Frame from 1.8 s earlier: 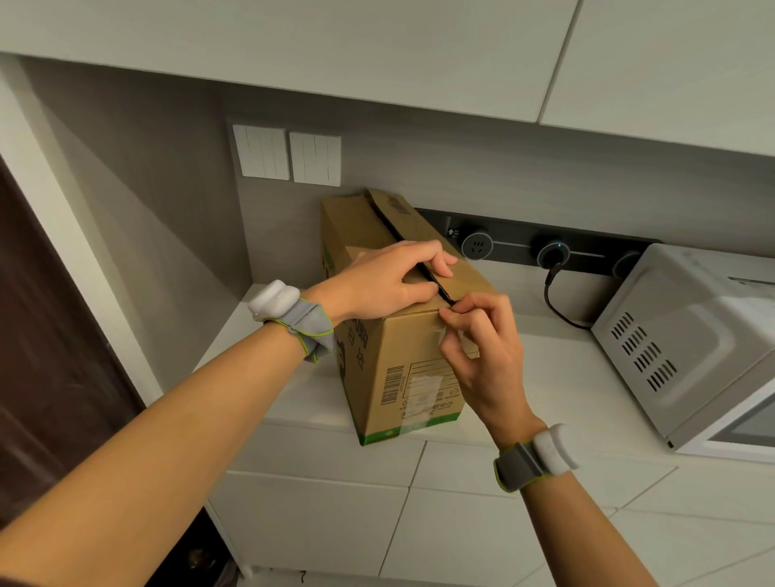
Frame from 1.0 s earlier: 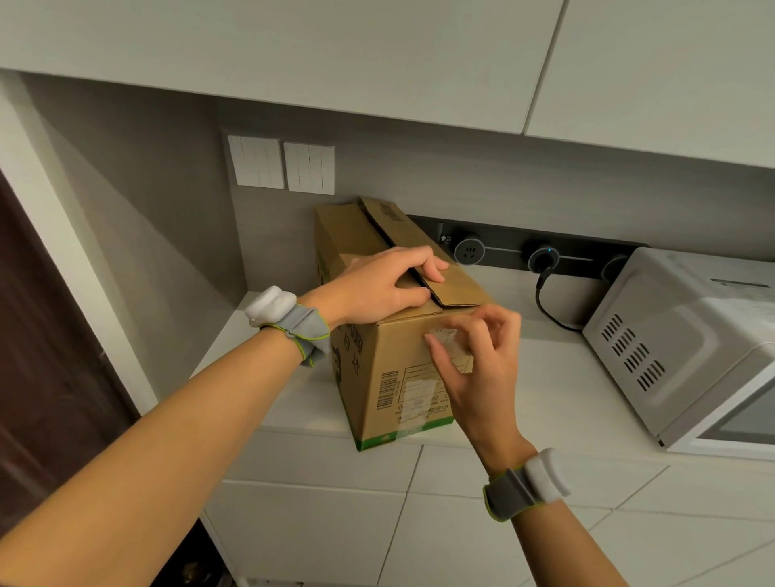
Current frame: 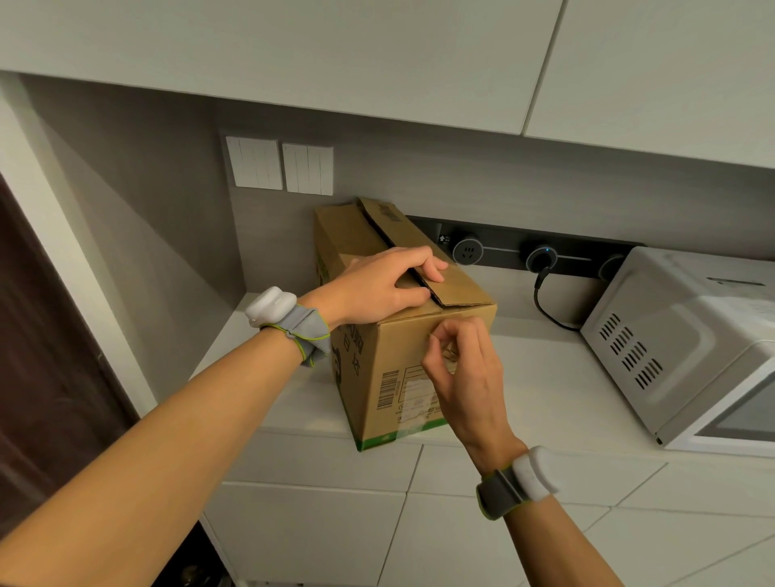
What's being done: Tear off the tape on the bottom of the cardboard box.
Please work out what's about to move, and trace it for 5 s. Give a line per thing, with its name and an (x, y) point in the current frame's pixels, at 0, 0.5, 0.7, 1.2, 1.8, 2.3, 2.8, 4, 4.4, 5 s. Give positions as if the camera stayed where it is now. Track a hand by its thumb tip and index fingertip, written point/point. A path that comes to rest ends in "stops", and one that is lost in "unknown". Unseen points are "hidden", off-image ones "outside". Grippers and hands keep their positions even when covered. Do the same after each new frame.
brown cardboard box with green trim: (390, 324) (390, 325) (390, 324) (391, 325) (391, 325) (391, 325) (393, 325) (408, 325) (411, 311) (411, 311)
crumpled wad of clear tape: (449, 350) (450, 348) (450, 352) (461, 356) (475, 367) (473, 349) (477, 365) (504, 375) (527, 377) (530, 379)
left hand: (427, 292)/(438, 283) (428, 292)/(437, 283) (428, 292)/(438, 284) (429, 291)/(437, 283) (429, 291)/(438, 283) (428, 291)/(438, 283) (430, 290)/(440, 283) (418, 271)/(431, 270) (492, 334)/(501, 337) (467, 341)/(476, 335)
right hand: (432, 339)/(438, 339) (424, 340)/(438, 330) (433, 338)/(436, 335) (442, 339)/(445, 341) (452, 348)/(459, 345) (450, 322)/(451, 339) (481, 349)/(483, 366) (501, 360)/(513, 373) (529, 366)/(516, 364) (512, 395)/(502, 370)

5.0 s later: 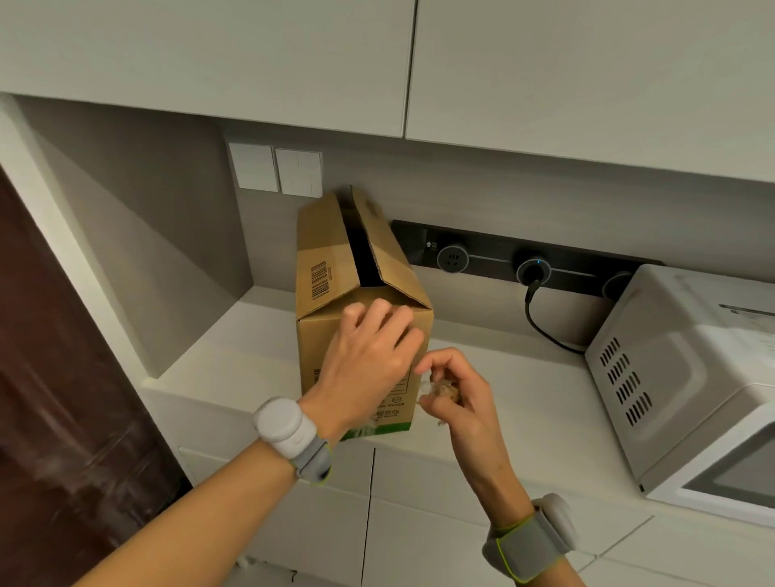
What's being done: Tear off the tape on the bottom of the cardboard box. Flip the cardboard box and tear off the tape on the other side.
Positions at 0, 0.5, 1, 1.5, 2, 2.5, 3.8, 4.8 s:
crumpled wad of clear tape: (444, 391) (460, 379) (423, 359) (439, 374) (455, 391) (445, 398) hidden hidden
left hand: (401, 346)/(407, 340) (375, 372)/(404, 367) (388, 416)/(417, 408) (420, 395)/(415, 393) (463, 390)/(454, 386) (451, 379)/(435, 362) (326, 233)/(308, 219) (326, 226)/(314, 217)
right hand: (424, 404)/(415, 377) (440, 353)/(427, 359) (399, 335)/(406, 356) (460, 380)/(436, 367) (456, 366)/(455, 381) (450, 363)/(422, 356) (389, 317)/(389, 284) (406, 320)/(410, 289)

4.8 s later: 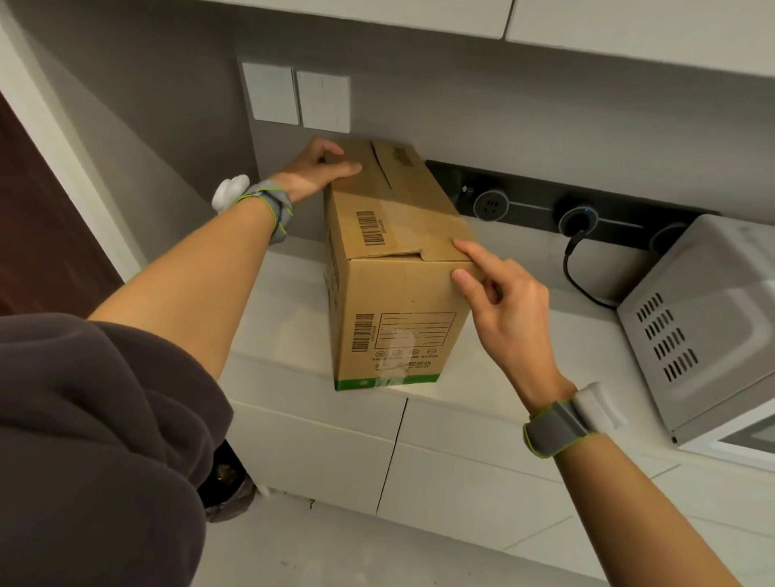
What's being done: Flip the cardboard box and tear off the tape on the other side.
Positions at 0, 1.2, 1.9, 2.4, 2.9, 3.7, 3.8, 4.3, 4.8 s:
brown cardboard box with green trim: (397, 263) (433, 280) (466, 246) (476, 259) (486, 272) (468, 282) (467, 282) (476, 282) (483, 278)
crumpled wad of clear tape: hidden hidden hidden hidden hidden (556, 357) (539, 354) (587, 319) (634, 284)
left hand: (359, 165)/(342, 155) (334, 233)/(335, 252) (319, 174)/(334, 205) unknown
right hand: (461, 270)/(464, 236) (535, 309)/(519, 297) (577, 325)/(573, 327) unknown

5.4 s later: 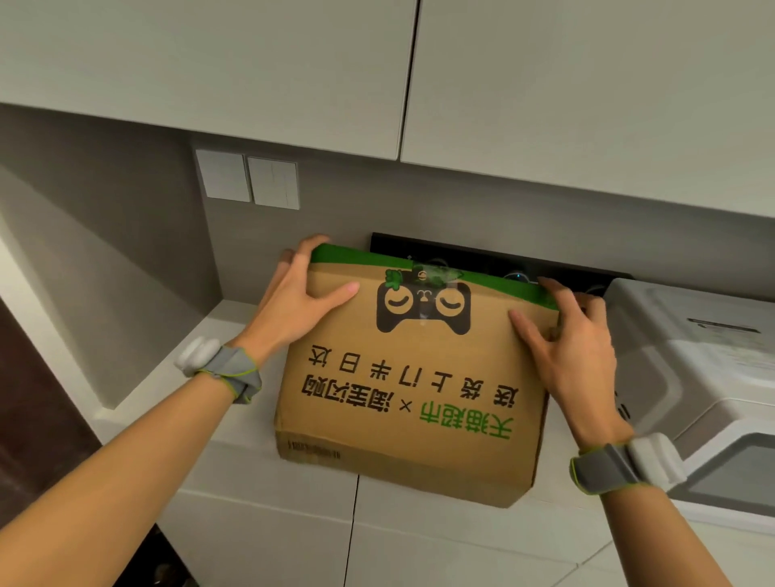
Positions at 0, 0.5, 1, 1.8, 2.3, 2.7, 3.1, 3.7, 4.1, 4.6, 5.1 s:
brown cardboard box with green trim: (415, 369) (454, 386) stops
strip of clear packing tape: (434, 290) (434, 290) (434, 290) (434, 290) (434, 290) (434, 290) (434, 290) (470, 307) (472, 309) stops
left hand: (355, 282)/(328, 235) (390, 301)/(366, 257) (389, 302)/(367, 259) stops
right hand: (515, 309)/(546, 278) (458, 340)/(474, 280) (462, 331)/(477, 283) (467, 328)/(485, 277) (462, 335)/(482, 277) (465, 335)/(479, 280) (480, 325)/(479, 292) (463, 337)/(468, 320) (473, 344)/(474, 337) (477, 336)/(480, 341) (478, 333)/(478, 324)

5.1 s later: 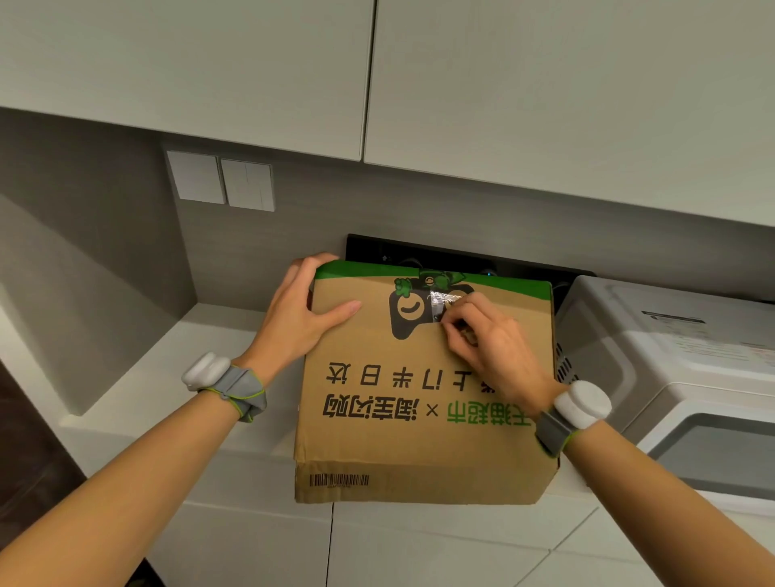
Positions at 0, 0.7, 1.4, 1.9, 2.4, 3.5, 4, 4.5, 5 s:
brown cardboard box with green trim: (425, 381) (425, 381) (427, 381) (427, 382) (427, 383) (416, 390) (392, 403) (368, 398) (365, 398)
crumpled wad of clear tape: hidden hidden hidden (481, 306) hidden hidden hidden (396, 290) hidden
strip of clear packing tape: (441, 304) (441, 302) (437, 298) (437, 298) (435, 296) (446, 282) (397, 286) (359, 283) (364, 291)
left hand: (357, 302)/(336, 260) (357, 302)/(336, 260) (357, 303)/(335, 259) (356, 302)/(335, 260) (356, 303)/(335, 260) (388, 306)/(374, 253) (412, 300)/(404, 268) (359, 308)/(368, 280) (368, 307)/(375, 272)
right hand: (446, 327)/(447, 319) (439, 329)/(444, 328) (447, 308)/(447, 302) (447, 299)/(448, 290) (446, 290)/(454, 291) (443, 250)/(448, 258) (404, 263)/(405, 260) (369, 257)/(371, 257) (328, 266)/(367, 286)

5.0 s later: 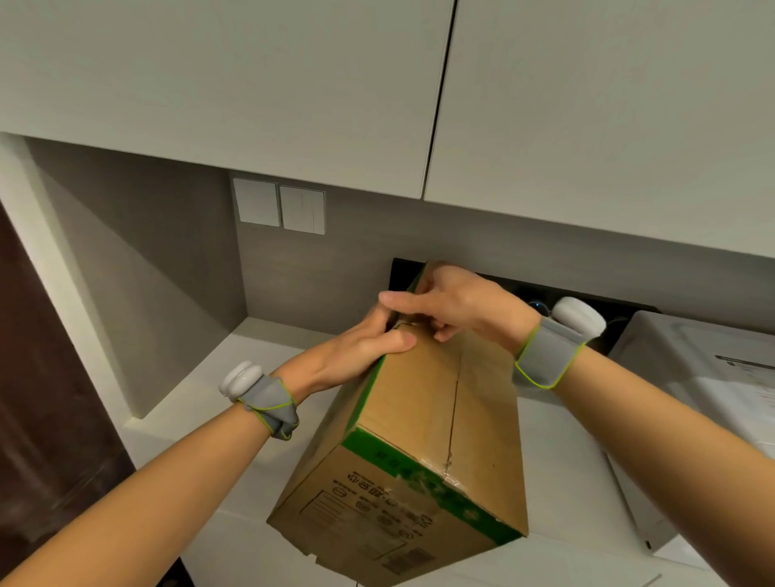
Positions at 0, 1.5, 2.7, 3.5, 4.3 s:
brown cardboard box with green trim: (408, 430) (376, 422) (348, 419) stops
crumpled wad of clear tape: hidden (454, 318) (427, 300) (419, 294) (471, 285)
strip of clear packing tape: (412, 321) (413, 306) (389, 300) (387, 293) (441, 292)
left hand: (416, 338)/(422, 301) (368, 332)/(383, 305) (382, 331)/(374, 308) (372, 332)/(371, 304) (367, 331)/(396, 316)
right hand: (379, 295)/(414, 316) (430, 285)/(456, 306) (411, 269)/(423, 286) (411, 263)/(426, 279) (482, 260)/(489, 281)

